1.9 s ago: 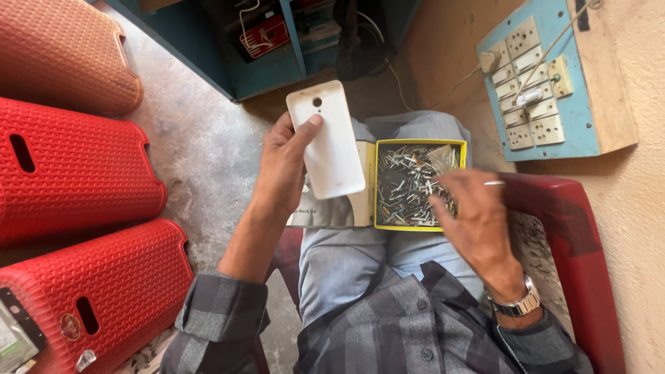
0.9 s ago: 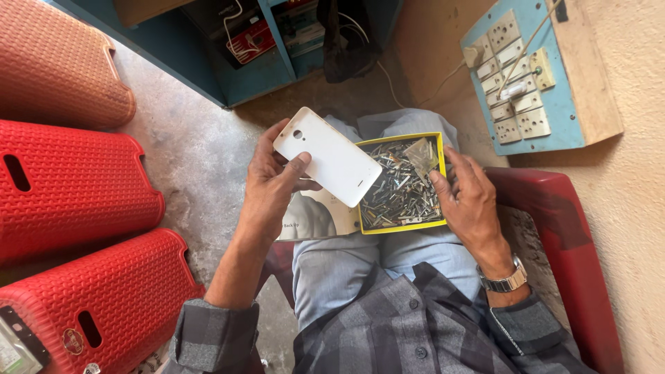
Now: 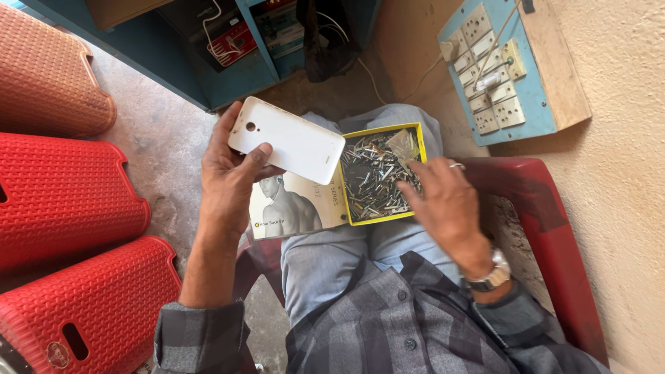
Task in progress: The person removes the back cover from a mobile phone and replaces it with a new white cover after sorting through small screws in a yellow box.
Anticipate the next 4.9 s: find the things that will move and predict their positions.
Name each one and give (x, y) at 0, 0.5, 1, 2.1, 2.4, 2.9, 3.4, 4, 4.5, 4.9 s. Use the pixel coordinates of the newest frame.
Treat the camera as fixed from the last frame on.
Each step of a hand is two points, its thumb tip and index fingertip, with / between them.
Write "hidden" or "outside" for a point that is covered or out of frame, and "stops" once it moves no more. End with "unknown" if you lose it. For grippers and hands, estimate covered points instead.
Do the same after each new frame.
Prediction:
white phone back cover: (287, 141) (287, 143) (290, 144) (294, 146) (294, 147) (297, 149) (309, 154) (322, 162) (334, 171) (339, 165)
left hand: (269, 149)/(241, 106) (269, 150)/(242, 108) (270, 150)/(245, 109) (274, 151)/(251, 111) (274, 152)/(251, 112) (277, 153)/(255, 114) (289, 158)/(269, 118) (297, 164)/(281, 128) (310, 178)/(294, 128) (301, 169)/(286, 143)
right hand: (400, 187)/(410, 167) (401, 182)/(403, 168) (399, 179)/(403, 169) (381, 172)/(383, 164) (382, 172)/(384, 165) (383, 170)/(386, 164) (399, 184)/(404, 180) (400, 184)/(400, 170) (419, 185)/(406, 172) (415, 190)/(409, 179)

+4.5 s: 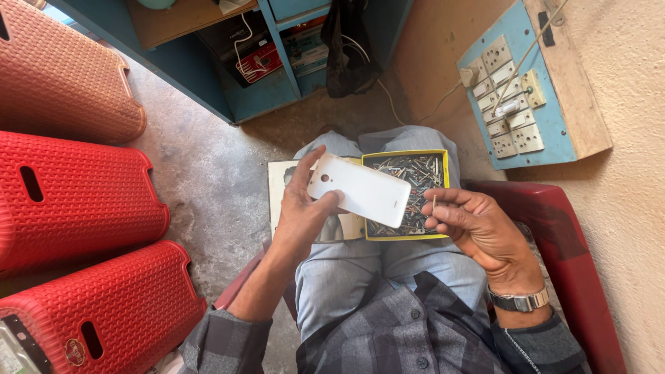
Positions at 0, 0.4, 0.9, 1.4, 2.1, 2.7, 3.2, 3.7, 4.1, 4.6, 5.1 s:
white phone back cover: (359, 190) (364, 184) (386, 205) (390, 216) (378, 203) (339, 170) stops
small thin metal piece: (433, 203) (431, 209) (422, 206) (379, 198) hidden hidden hidden hidden hidden hidden hidden
left hand: (336, 195)/(323, 147) (328, 187)/(315, 160) (356, 204)/(353, 178) (360, 207)/(366, 187) (337, 194)/(346, 175) (295, 163)/(302, 149) stops
right hand: (441, 209)/(428, 195) (437, 214)/(432, 202) (427, 216)/(425, 203) (388, 205)/(389, 199) (423, 184)/(426, 179) (432, 196)/(432, 186) (421, 187)/(424, 177) (399, 208)/(401, 193) (405, 190)/(397, 177) (393, 187)/(394, 176) (406, 180)/(406, 173)

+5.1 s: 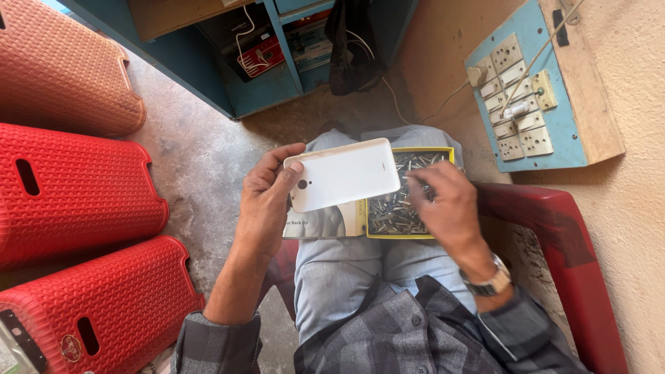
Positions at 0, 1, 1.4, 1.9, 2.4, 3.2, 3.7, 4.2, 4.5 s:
white phone back cover: (342, 175) (357, 182) (367, 190) (340, 164) (323, 157) (329, 158) stops
left hand: (297, 163)/(305, 149) (318, 174)/(324, 154) (329, 179)/(335, 159) (301, 165)/(301, 143) (280, 157)/(276, 135) (288, 156)/(286, 136) stops
right hand: (410, 183)/(410, 176) (439, 193)/(435, 185) (440, 192)/(435, 186) (441, 189)/(440, 181) (434, 192)/(436, 183) (431, 183)/(439, 154) (431, 188)/(438, 169) (418, 210)/(421, 202) (427, 195)/(428, 185)

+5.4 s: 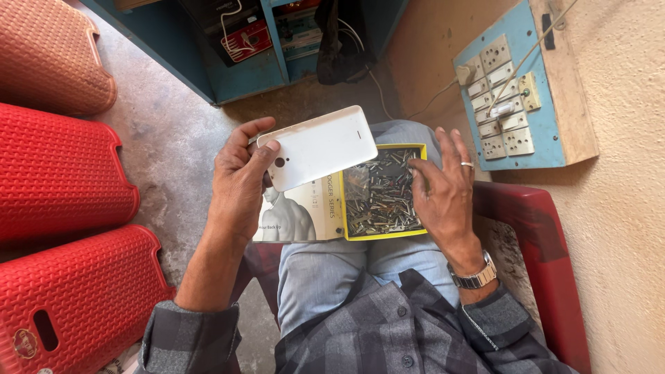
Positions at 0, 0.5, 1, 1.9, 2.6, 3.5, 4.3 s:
white phone back cover: (317, 148) (316, 147) (317, 148) (320, 148) (322, 151) (353, 178) (360, 188)
small thin metal piece: hidden hidden hidden hidden (414, 177) (401, 180) (335, 167)
left hand: (274, 143)/(275, 123) (273, 142)/(273, 122) (275, 142)/(275, 123) (279, 143)/(279, 124) (280, 146)/(280, 127) (305, 156)/(323, 152) (325, 170)/(338, 166)
right hand: (418, 176)/(413, 165) (425, 188)/(402, 172) (402, 185)/(403, 176) (392, 183)/(396, 177) (415, 189)/(415, 190) (407, 188)/(402, 178) (338, 174)/(351, 169)

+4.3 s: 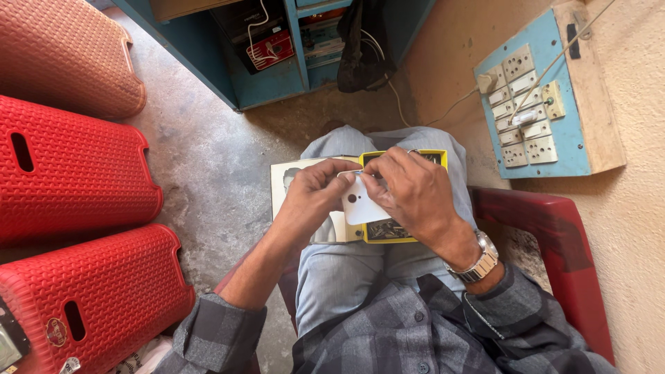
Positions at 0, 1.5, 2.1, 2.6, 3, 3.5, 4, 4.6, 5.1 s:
white phone back cover: (381, 194) (385, 201) (361, 163) (349, 154) (350, 155) (350, 156) stops
left hand: (348, 175)/(360, 172) (353, 181)/(363, 176) (323, 154)/(332, 147) (309, 144)/(317, 137) (311, 146)/(318, 138) stops
right hand: (361, 180)/(374, 175) (375, 181)/(374, 170) (457, 184)/(464, 182) (438, 210)/(437, 201) (422, 199)/(433, 177) (429, 198)/(437, 179) (421, 194)/(433, 174) (401, 196)/(435, 168) (401, 204)/(435, 174)

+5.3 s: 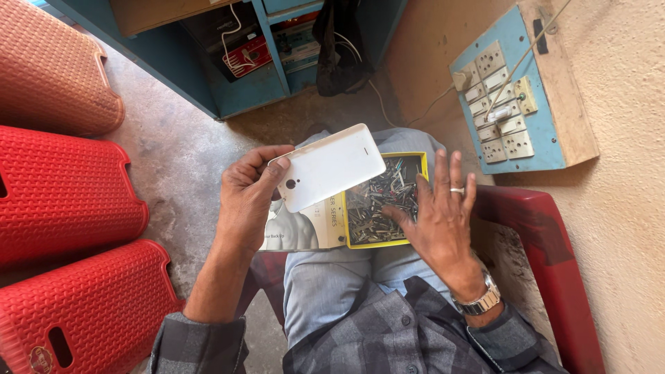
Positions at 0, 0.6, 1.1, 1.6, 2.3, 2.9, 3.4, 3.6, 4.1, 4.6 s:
white phone back cover: (327, 167) (327, 168) (327, 168) (330, 172) (332, 173) (352, 189) (356, 191) (356, 192) (357, 192) (356, 198)
small thin metal piece: hidden hidden hidden hidden hidden (421, 188) (414, 184) (415, 183) (412, 185) (348, 178)
left hand: (284, 160)/(293, 151) (285, 161)/(294, 152) (285, 160)/(294, 152) (289, 163)/(297, 154) (290, 164)/(300, 157) (315, 175)/(325, 170) (317, 178)/(327, 173) (317, 178)/(327, 173) (317, 177)/(328, 172) (330, 185)/(341, 178)
right hand: (383, 211)/(420, 176) (392, 201)/(415, 179) (415, 180)/(420, 167) (413, 181)/(421, 165) (412, 178)/(419, 179) (434, 182)/(429, 184) (424, 187)/(412, 175) (426, 187)/(410, 176) (423, 186)/(409, 177) (359, 184)/(364, 164)

